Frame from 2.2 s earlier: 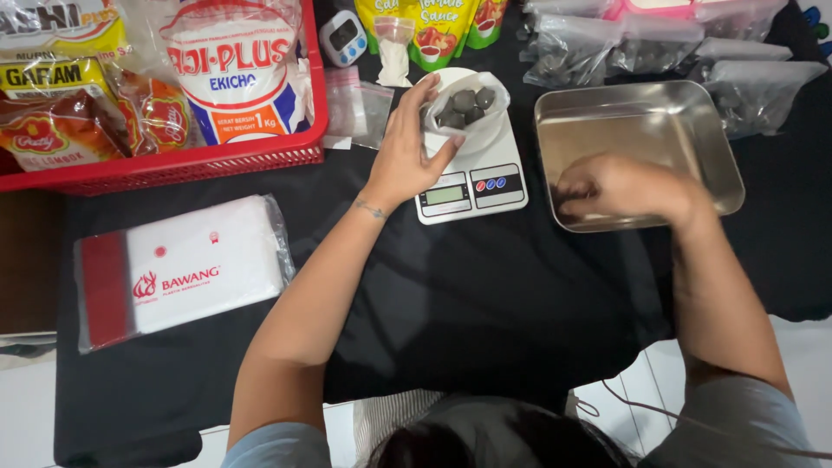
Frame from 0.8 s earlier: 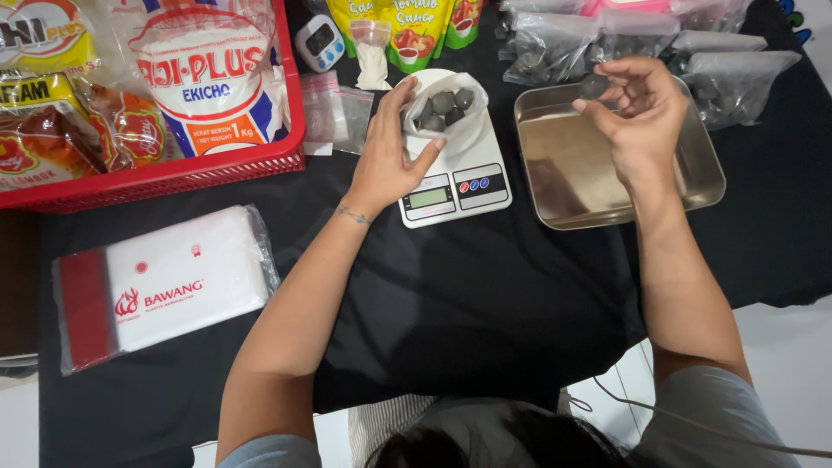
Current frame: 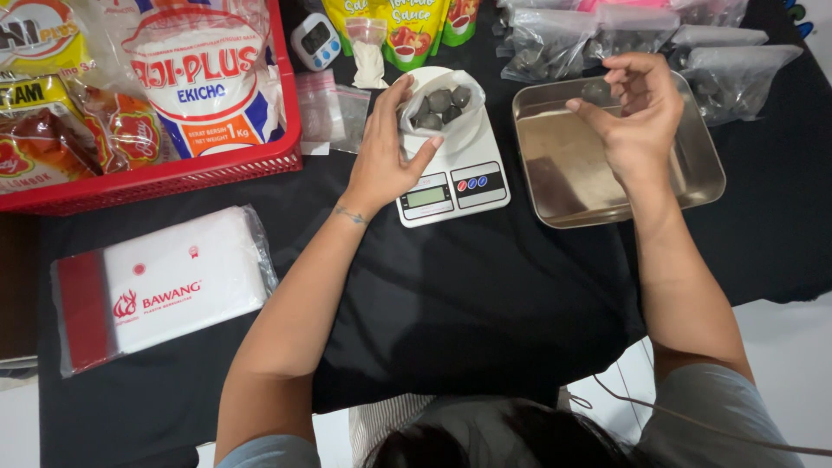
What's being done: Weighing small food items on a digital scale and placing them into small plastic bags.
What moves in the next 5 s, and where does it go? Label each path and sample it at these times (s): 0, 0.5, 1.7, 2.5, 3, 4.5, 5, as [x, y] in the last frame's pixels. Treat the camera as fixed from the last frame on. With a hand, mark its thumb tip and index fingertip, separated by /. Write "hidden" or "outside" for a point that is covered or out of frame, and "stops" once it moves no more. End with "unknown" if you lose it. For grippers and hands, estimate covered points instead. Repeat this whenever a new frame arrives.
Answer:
small dark food ball: [593, 91] [593, 85] [576, 55] [444, 105] hidden hidden hidden
left hand: [439, 137]/[408, 80] [420, 150]/[407, 91] [399, 107]/[394, 91] [420, 107]/[414, 104] [418, 105]/[411, 100] [398, 101]/[396, 99] [397, 103]/[389, 93]
right hand: [568, 100]/[610, 66] [575, 97]/[614, 59] [562, 75]/[583, 36] [459, 123]/[455, 106] [458, 111]/[458, 103] [476, 84]/[485, 85] [484, 87]/[472, 79]

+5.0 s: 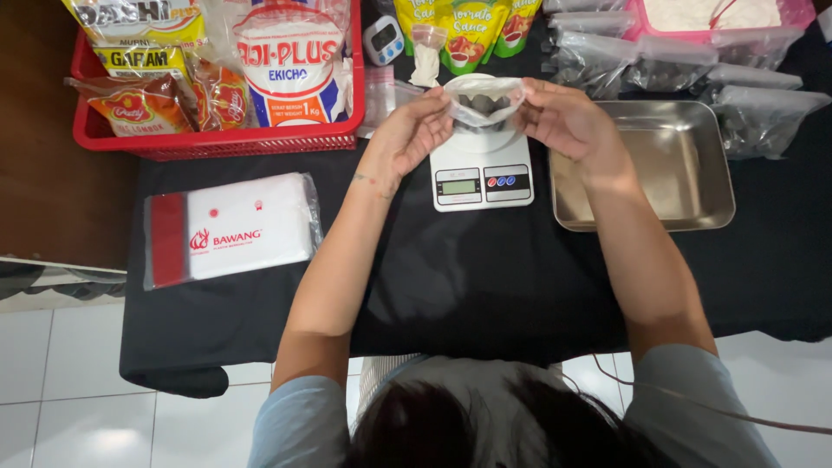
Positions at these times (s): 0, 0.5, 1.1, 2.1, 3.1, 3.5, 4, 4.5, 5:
clear plastic bag of dark balls: [484, 104] [490, 105] [489, 93] [485, 97] [483, 86] [480, 95] [486, 85] [494, 80] [483, 82]
left hand: [448, 101]/[442, 92] [447, 91]/[453, 64] [444, 72]/[443, 60] [447, 78]/[440, 63] [432, 59]/[444, 52] [451, 69]/[447, 55] [448, 65]/[441, 49] [435, 32]/[444, 8] [439, 37]/[434, 27]
right hand: [525, 96]/[516, 88] [535, 77]/[532, 62] [540, 70]/[534, 52] [537, 73]/[530, 47] [552, 55]/[532, 44] [528, 66]/[515, 44] [542, 56]/[537, 28] [548, 36]/[543, 17] [541, 39]/[526, 23]

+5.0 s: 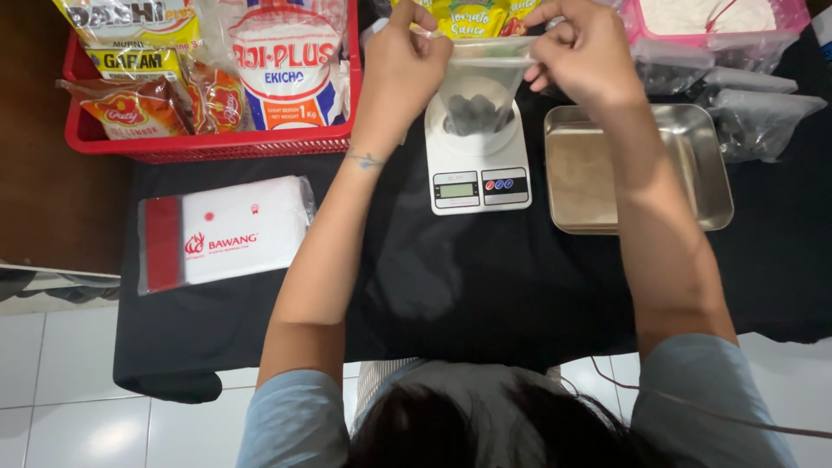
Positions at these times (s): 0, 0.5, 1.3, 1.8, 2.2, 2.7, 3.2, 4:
clear plastic bag of dark balls: [481, 88] [486, 79] [484, 74] [488, 76] [492, 70] [492, 72] [494, 64] [493, 63]
left hand: [437, 43]/[433, 33] [438, 55]/[430, 35] [438, 19]/[435, 21] [450, 24]/[447, 23] [445, 17]/[452, 4] [446, 22]/[423, 16] [455, 5]/[450, 9] [461, 12]/[468, 16]
right hand: [539, 45]/[524, 30] [561, 27]/[544, 3] [555, 5]/[581, 15] [553, 21]/[547, 41] [579, 4]/outside [578, 24]/[613, 10] outside/[572, 2] outside

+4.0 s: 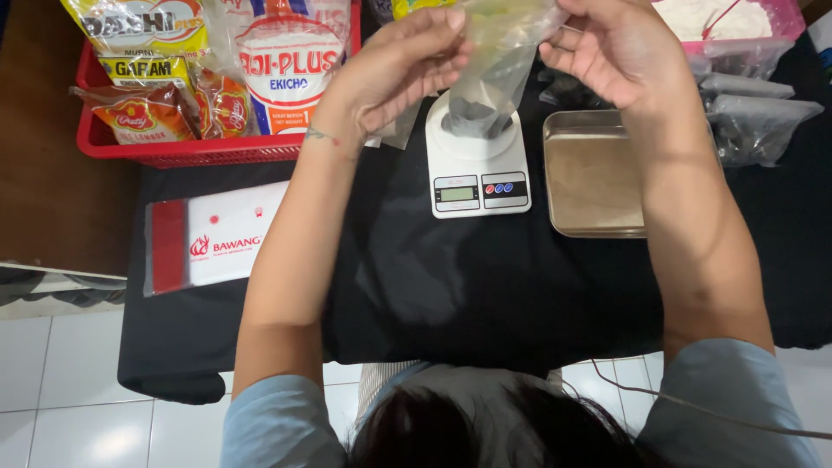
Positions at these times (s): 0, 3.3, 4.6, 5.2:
clear plastic bag of dark balls: [491, 70] [491, 62] [498, 79] [508, 84]
left hand: [459, 22]/[467, 26] [486, 125]/[473, 99] [470, 108]/[463, 103] [467, 109]/[467, 92]
right hand: outside/[565, 3] outside [467, 133]/[472, 109] [469, 122]/[477, 98]

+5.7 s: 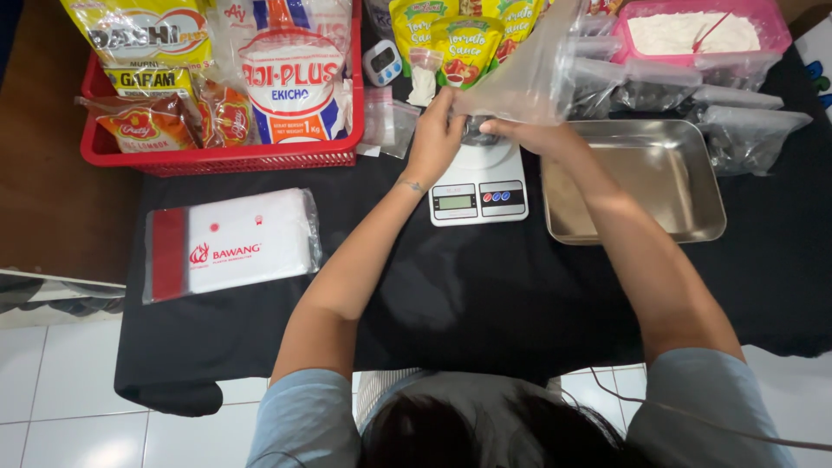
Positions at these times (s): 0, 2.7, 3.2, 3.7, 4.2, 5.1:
clear plastic bag of dark balls: [504, 91] [485, 73] [483, 74] [485, 72] [481, 89] [475, 93]
left hand: [462, 113]/[462, 102] [463, 96]/[469, 108] [461, 70]/[468, 87] [444, 32]/[441, 66] [446, 63]/[438, 66] [451, 67]/[447, 63]

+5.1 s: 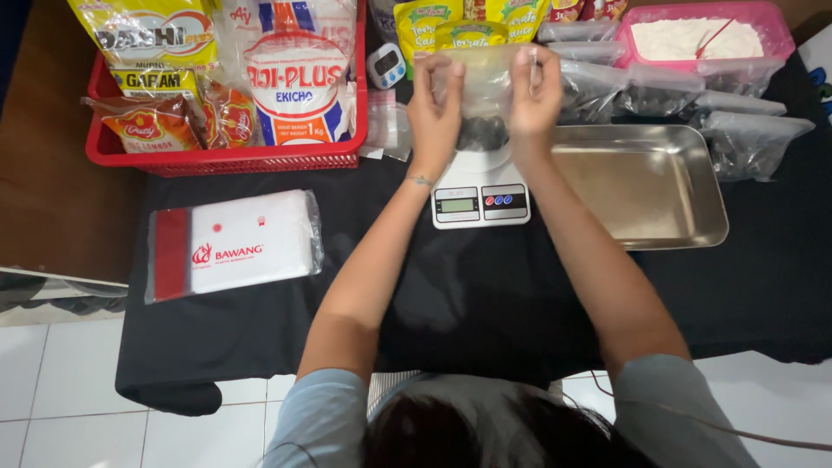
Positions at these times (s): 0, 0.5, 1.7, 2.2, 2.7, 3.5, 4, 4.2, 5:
clear plastic bag of dark balls: [481, 96] [474, 93] [490, 104] [491, 94] [492, 95] [489, 108] [491, 127] stops
left hand: [458, 70]/[453, 66] [480, 74]/[475, 76] [447, 63]/[458, 59] [451, 58]/[454, 47] [453, 48]/[464, 61] [447, 91]/[440, 96] [445, 134]/[458, 130] [456, 135]/[463, 120] [450, 135]/[457, 126]
right hand: [523, 56]/[521, 54] [495, 72]/[493, 75] [546, 51]/[537, 54] [547, 43]/[536, 44] [542, 45]/[539, 53] [539, 84]/[561, 84] [537, 110]/[554, 115] [537, 111]/[551, 110] [522, 129]/[527, 116]

